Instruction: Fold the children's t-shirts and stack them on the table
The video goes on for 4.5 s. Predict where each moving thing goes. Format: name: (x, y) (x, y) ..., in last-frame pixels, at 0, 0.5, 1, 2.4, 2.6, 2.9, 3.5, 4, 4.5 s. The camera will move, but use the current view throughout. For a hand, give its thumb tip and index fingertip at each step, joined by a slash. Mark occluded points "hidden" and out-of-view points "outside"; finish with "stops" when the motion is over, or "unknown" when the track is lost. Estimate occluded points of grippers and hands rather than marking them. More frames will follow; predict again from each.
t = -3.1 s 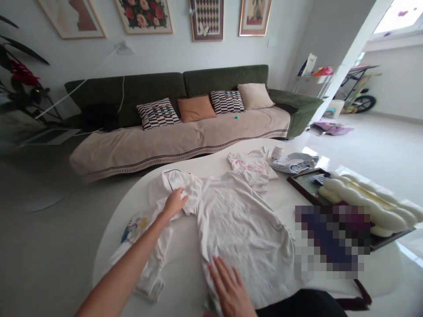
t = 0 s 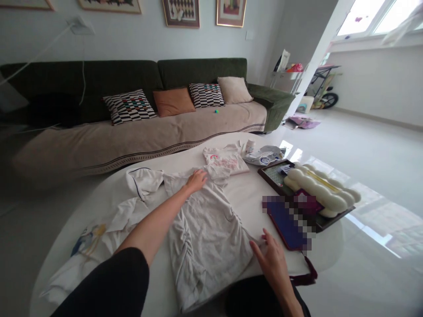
light grey t-shirt with blue lettering: (205, 231) (214, 226) (193, 228) (196, 228) (193, 224) (190, 224) (192, 236) (188, 231) (190, 246)
left hand: (206, 179)/(209, 174) (225, 172)/(228, 169) (179, 174)/(180, 176) (196, 167)/(195, 167) (196, 164)/(195, 160) (200, 186)/(196, 176) (208, 207)/(205, 189) (210, 316)/(205, 254) outside/(184, 307)
right hand: (253, 241)/(261, 229) (250, 241)/(251, 245) (219, 277)/(203, 254) unknown

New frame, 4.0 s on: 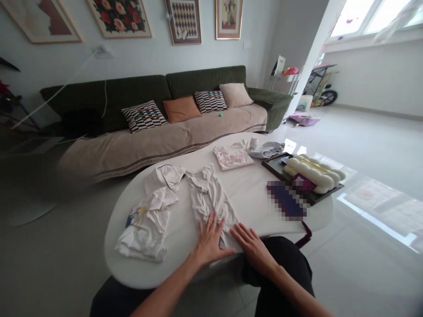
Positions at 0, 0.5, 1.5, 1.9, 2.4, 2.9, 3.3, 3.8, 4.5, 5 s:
light grey t-shirt with blue lettering: (211, 204) (214, 214) (211, 208) (209, 209) (214, 211) (225, 214) (226, 217) (231, 214) (235, 224) (236, 157)
left hand: (234, 252)/(226, 218) (200, 274)/(215, 251) (196, 192)/(196, 190) (193, 196)/(186, 192) (203, 192)/(203, 191) (223, 207)/(223, 197) (203, 197)/(200, 196) (212, 188)/(206, 188) (222, 220)/(225, 220) (226, 155)/(227, 153)
right hand: (253, 249)/(231, 231) (253, 253)/(233, 243) (219, 185)/(217, 182) (204, 196)/(207, 183) (202, 200)/(204, 191) unknown

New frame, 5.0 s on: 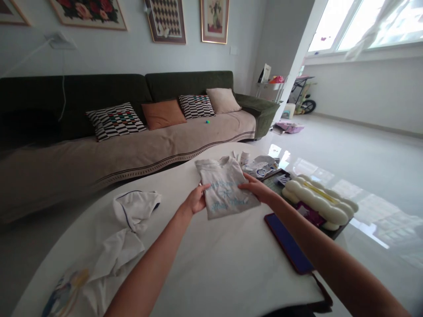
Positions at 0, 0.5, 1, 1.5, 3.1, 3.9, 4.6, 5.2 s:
light grey t-shirt with blue lettering: (226, 188) (221, 173) (218, 174) (221, 171) stops
white t-shirt with cartoon print: (93, 277) (93, 277) (93, 277) (93, 277) (185, 241) (191, 297) (208, 263) (216, 263)
left hand: (213, 185)/(214, 180) (213, 171)/(215, 170) (221, 180)/(213, 163) (210, 198)/(204, 183) (130, 294)/(122, 295) outside/(105, 300) (137, 225)/(140, 218) (173, 236)/(176, 218)

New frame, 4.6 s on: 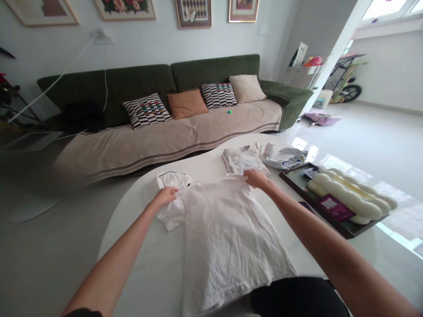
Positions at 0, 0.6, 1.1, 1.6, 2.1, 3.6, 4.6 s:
white t-shirt with cartoon print: (228, 238) (232, 233) (226, 235) (227, 236) (226, 232) (220, 234) (215, 231)
left hand: (178, 197)/(179, 192) (205, 209)/(206, 195) (209, 253)/(210, 229) (208, 254)/(210, 230) (201, 241)/(204, 222) (178, 193)/(176, 193) (192, 293)/(197, 288)
right hand: (243, 175)/(244, 176) (231, 181)/(228, 182) (226, 183)/(225, 182) (227, 183)/(227, 181) (231, 171)/(228, 172) (264, 184)/(262, 179) (257, 282)/(252, 282)

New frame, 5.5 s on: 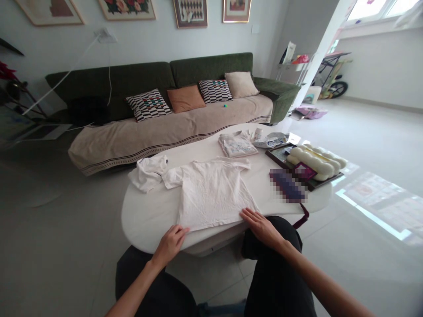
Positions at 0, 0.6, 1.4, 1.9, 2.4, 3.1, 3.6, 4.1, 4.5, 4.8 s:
white t-shirt with cartoon print: (211, 192) (216, 195) (219, 189) (220, 191) (221, 190) (215, 190) stops
left hand: (185, 236)/(192, 231) (208, 179)/(210, 174) (220, 153)/(221, 155) (221, 153)/(220, 156) (216, 151)/(214, 150) (210, 158)/(211, 156) (206, 161)/(205, 160) (200, 161)/(197, 162) (195, 159)/(194, 161) (194, 160)/(194, 161)
right hand: (253, 225)/(241, 215) (251, 168)/(251, 172) (245, 154)/(247, 154) (248, 164)/(248, 153) (249, 165)/(248, 155) (249, 163)/(249, 156) (212, 157)/(206, 158) (214, 156)/(214, 156) stops

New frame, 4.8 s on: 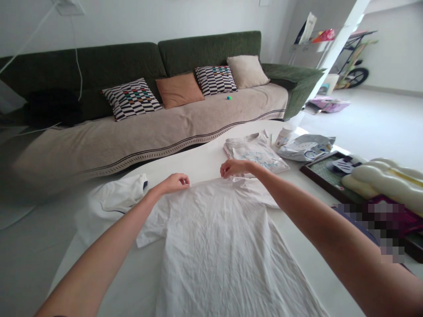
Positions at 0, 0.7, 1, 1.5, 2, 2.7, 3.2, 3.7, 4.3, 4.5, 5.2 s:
white t-shirt with cartoon print: (223, 247) (225, 254) (223, 246) (219, 250) (229, 267) (236, 257) (232, 254) (260, 279) (260, 275) (254, 274) (244, 267)
left hand: (188, 187)/(188, 187) (183, 193)/(184, 195) (184, 180)/(186, 179) (201, 207)/(203, 190) unknown
right hand: (226, 178)/(224, 179) (234, 183)/(232, 185) (228, 172)/(221, 169) (208, 215)/(213, 194) (213, 214)/(219, 190) outside outside outside outside outside (264, 231)/(266, 211)

